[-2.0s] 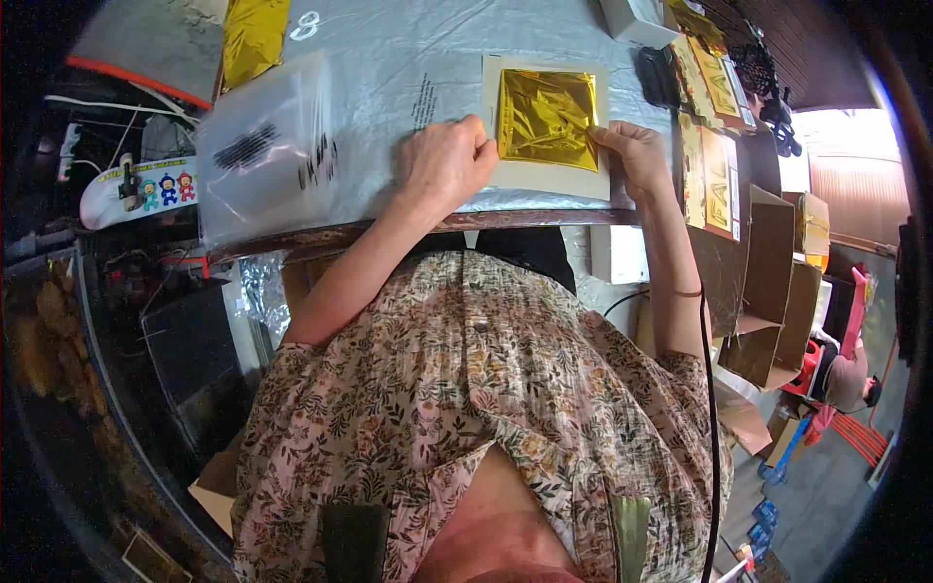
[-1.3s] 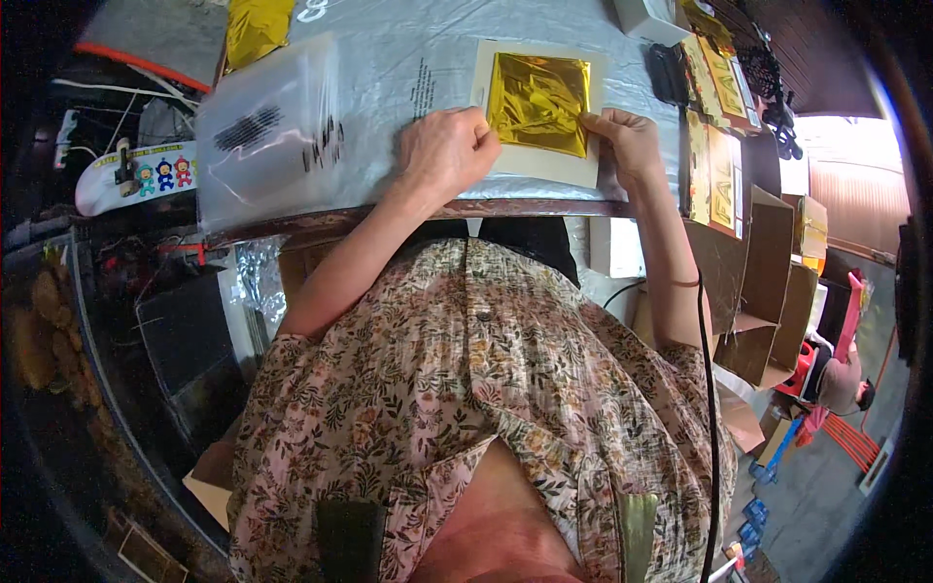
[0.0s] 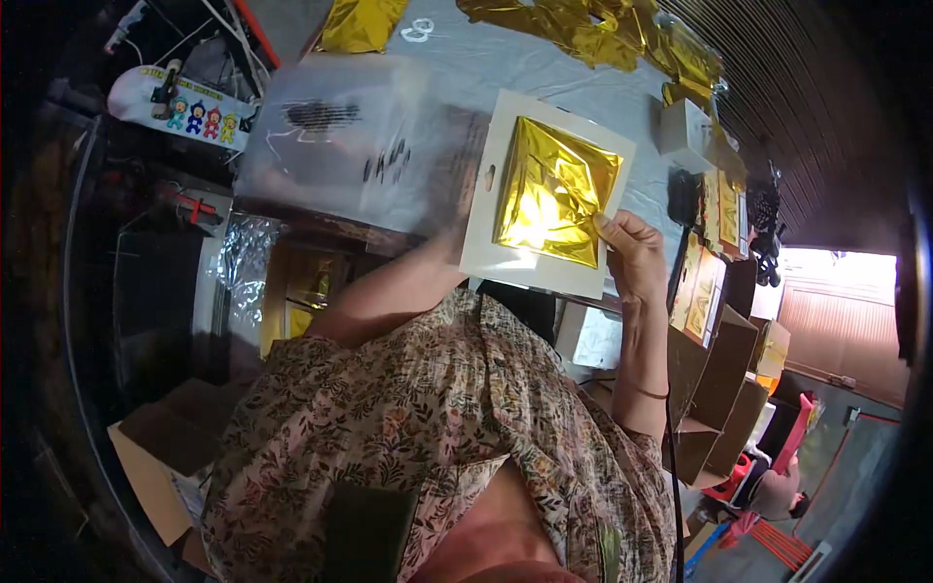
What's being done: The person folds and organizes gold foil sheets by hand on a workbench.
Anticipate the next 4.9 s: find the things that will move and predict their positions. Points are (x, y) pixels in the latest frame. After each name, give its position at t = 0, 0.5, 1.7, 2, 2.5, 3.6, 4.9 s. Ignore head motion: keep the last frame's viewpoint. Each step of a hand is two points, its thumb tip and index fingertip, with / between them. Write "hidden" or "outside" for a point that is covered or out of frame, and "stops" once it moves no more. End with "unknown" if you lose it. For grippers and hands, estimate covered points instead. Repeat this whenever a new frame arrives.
white card with folded gold foil: (554, 194) (532, 185) (541, 194) (549, 224) (563, 204) (560, 231) (542, 195)
clear plastic bag with printed text: (455, 163) (432, 175) (525, 193) (540, 228) (556, 210) (556, 235) (537, 199)
left hand: (493, 144)/(557, 141) (477, 158)/(528, 148) (456, 105)/(486, 122) (596, 145)/(590, 136) (565, 120)/(572, 121) (570, 138)/(583, 150) (532, 100)/(549, 109)
right hand: (600, 219)/(594, 219) (581, 211)/(592, 212) (608, 214)/(624, 215) (618, 228)/(633, 218) (644, 195)/(630, 191) (590, 166)/(601, 141) (663, 441)/(668, 435)

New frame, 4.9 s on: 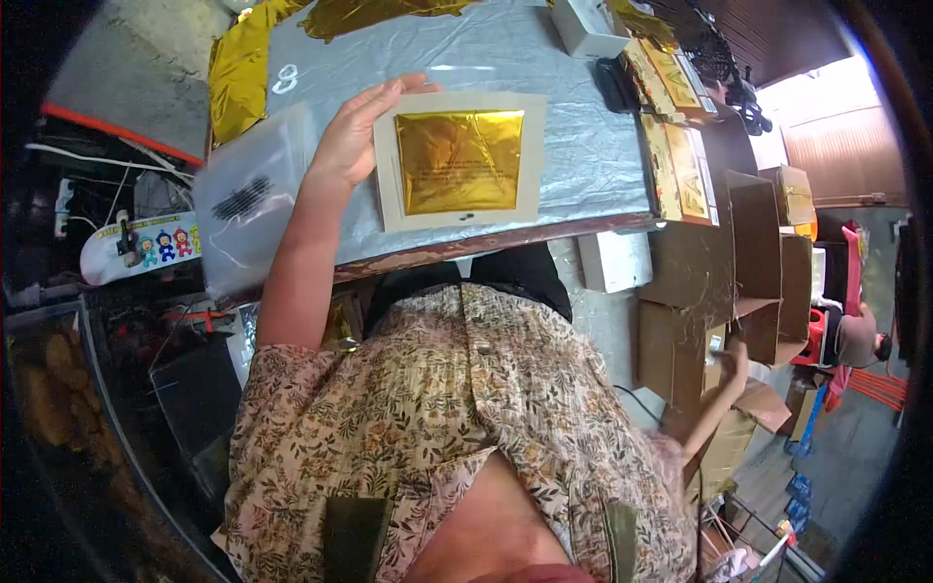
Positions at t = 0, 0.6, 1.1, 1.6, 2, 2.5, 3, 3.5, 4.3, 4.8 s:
white card with folded gold foil: (459, 160) (470, 158) (471, 165) (470, 167) (455, 168) (463, 159) (463, 159) (486, 169) (277, 385) (343, 338)
clear plastic bag with printed text: (459, 166) (471, 165) (472, 170) (471, 172) (457, 173) (465, 164) (465, 164) (487, 174) (278, 386) (343, 338)
left hand: (396, 82)/(424, 79) (402, 85)/(430, 78) (406, 120)/(417, 111) (394, 137)/(427, 117) (397, 142)/(428, 114) (367, 151)/(405, 117) (373, 104)/(388, 92) (487, 113)/(470, 110) (249, 439)/(260, 432) (367, 373)/(356, 366)
right hand: (719, 333)/(721, 324) (526, 106)/(509, 93) (510, 110)/(506, 105) (529, 126)/(510, 115) (459, 148)/(465, 102) (483, 140)/(500, 97) (528, 131)/(521, 100) (526, 106)/(523, 98) (368, 144)/(347, 133) (502, 157)/(491, 152)

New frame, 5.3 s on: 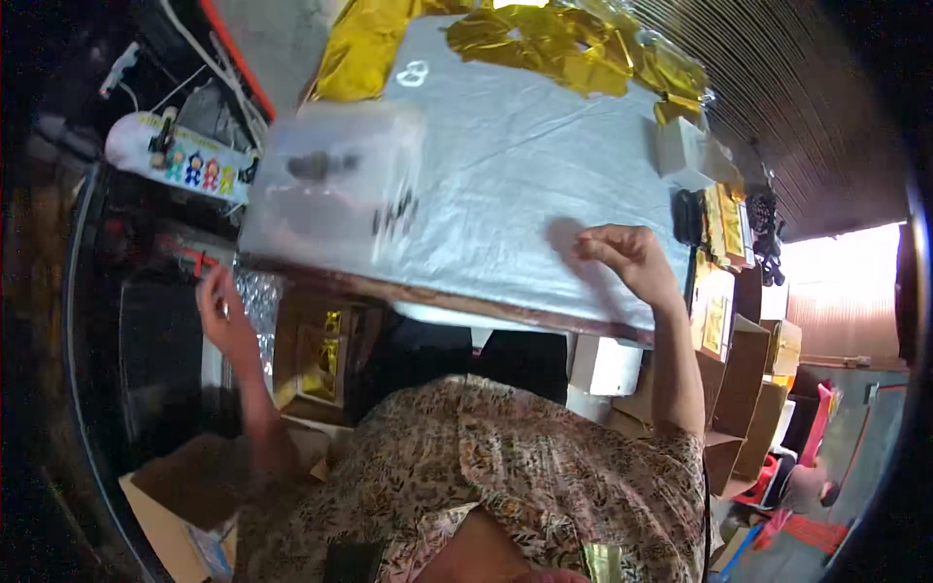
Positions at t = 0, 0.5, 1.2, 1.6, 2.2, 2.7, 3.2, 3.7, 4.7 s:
gold foil letter A balloon: (547, 47) (551, 54) (549, 46) (535, 48) (608, 44) (515, 202) (542, 176) (531, 182) (531, 205)
left hand: (237, 282)/(235, 273) (483, 58)/(483, 57) (496, 41)/(486, 41) (520, 14)/outside (542, 60)/(522, 16) (547, 24)/(528, 1) (501, 115)/(498, 99) (477, 146)/(475, 118) (350, 82)/(346, 77)
right hand: (589, 251)/(580, 244) (575, 154)/(569, 143) (486, 54)/(496, 42) (547, 43)/(537, 42) (638, 61)/(627, 57) (567, 274)/(537, 245) (594, 270)/(571, 218) (586, 190)/(607, 158) (524, 118)/(536, 83)

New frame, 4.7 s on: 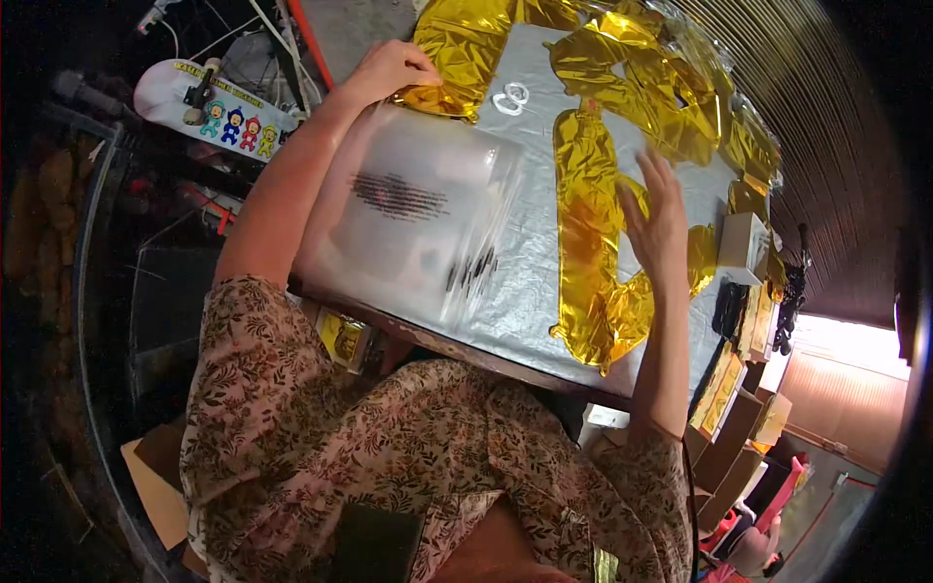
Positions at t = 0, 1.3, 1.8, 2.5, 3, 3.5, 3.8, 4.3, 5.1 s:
gold foil letter L balloon: (458, 51) (478, 34) outside (749, 172) (673, 210) (630, 218) (640, 234) (622, 239) (637, 236)
left hand: (435, 80)/(430, 71) (464, 17)/(457, 16) (504, 36)/(494, 20) (717, 111)/(741, 137) (660, 125)/(649, 146) (633, 141)/(622, 119) (597, 169)/(592, 140) (581, 201)/(575, 161) (607, 260)/(616, 219)
right hand: (620, 187)/(641, 152) (477, 48)/(483, 49) outside (801, 259)/(814, 235) (685, 295)/(683, 281) (629, 326)/(635, 305) (616, 323)/(622, 304) (608, 320)/(611, 299) (621, 315)/(633, 281)

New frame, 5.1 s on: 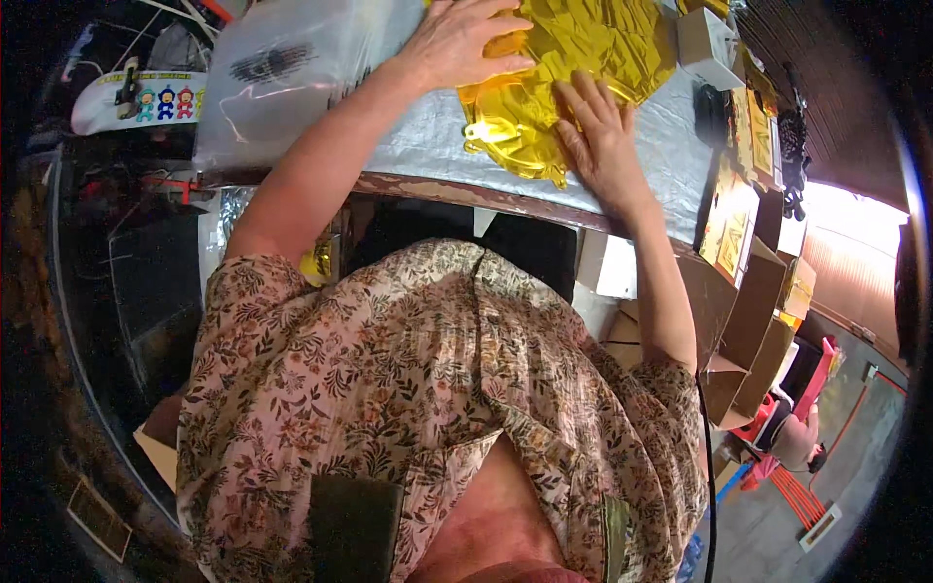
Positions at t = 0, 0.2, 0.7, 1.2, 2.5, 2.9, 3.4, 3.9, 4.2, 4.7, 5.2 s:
left hand: (521, 63)/(520, 24) (496, 46)/(488, 8) (496, 46)/(489, 10) (503, 49)/(498, 18) (496, 135)/(517, 91) (498, 133)/(513, 90) (495, 134)/(515, 90) (608, 70)/(618, 58) (749, 91)/(744, 78) (748, 69)/(736, 60) (753, 67)/(744, 57)
right hand: (565, 124)/(567, 84) (560, 133)/(561, 93) (558, 133)/(556, 96) (558, 135)/(554, 97) (557, 138)/(570, 101) (557, 136)/(571, 99) (557, 135)/(572, 98) (706, 132)/(718, 110) (792, 158)/(790, 150) (787, 149)/(786, 140) (770, 77)/(778, 66)

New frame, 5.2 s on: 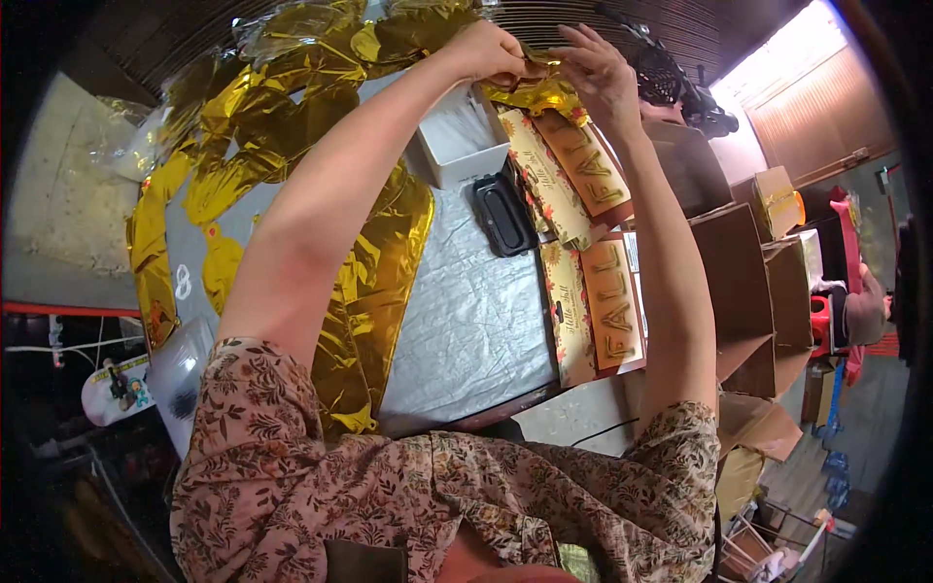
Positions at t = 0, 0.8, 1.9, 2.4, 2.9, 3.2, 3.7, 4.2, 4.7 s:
gold foil letter balloon: (536, 87) (520, 72) (486, 52) (427, 21) (224, 79) (177, 134) (207, 291) (263, 173) (293, 305)
left hand: (532, 72)/(518, 71) (521, 49)/(512, 42) outside outside unknown
right hand: (557, 64)/(552, 41) (524, 67)/(548, 39) (583, 81)/(598, 70) (498, 82)/(483, 72) (376, 51)/outside (138, 33)/outside unknown

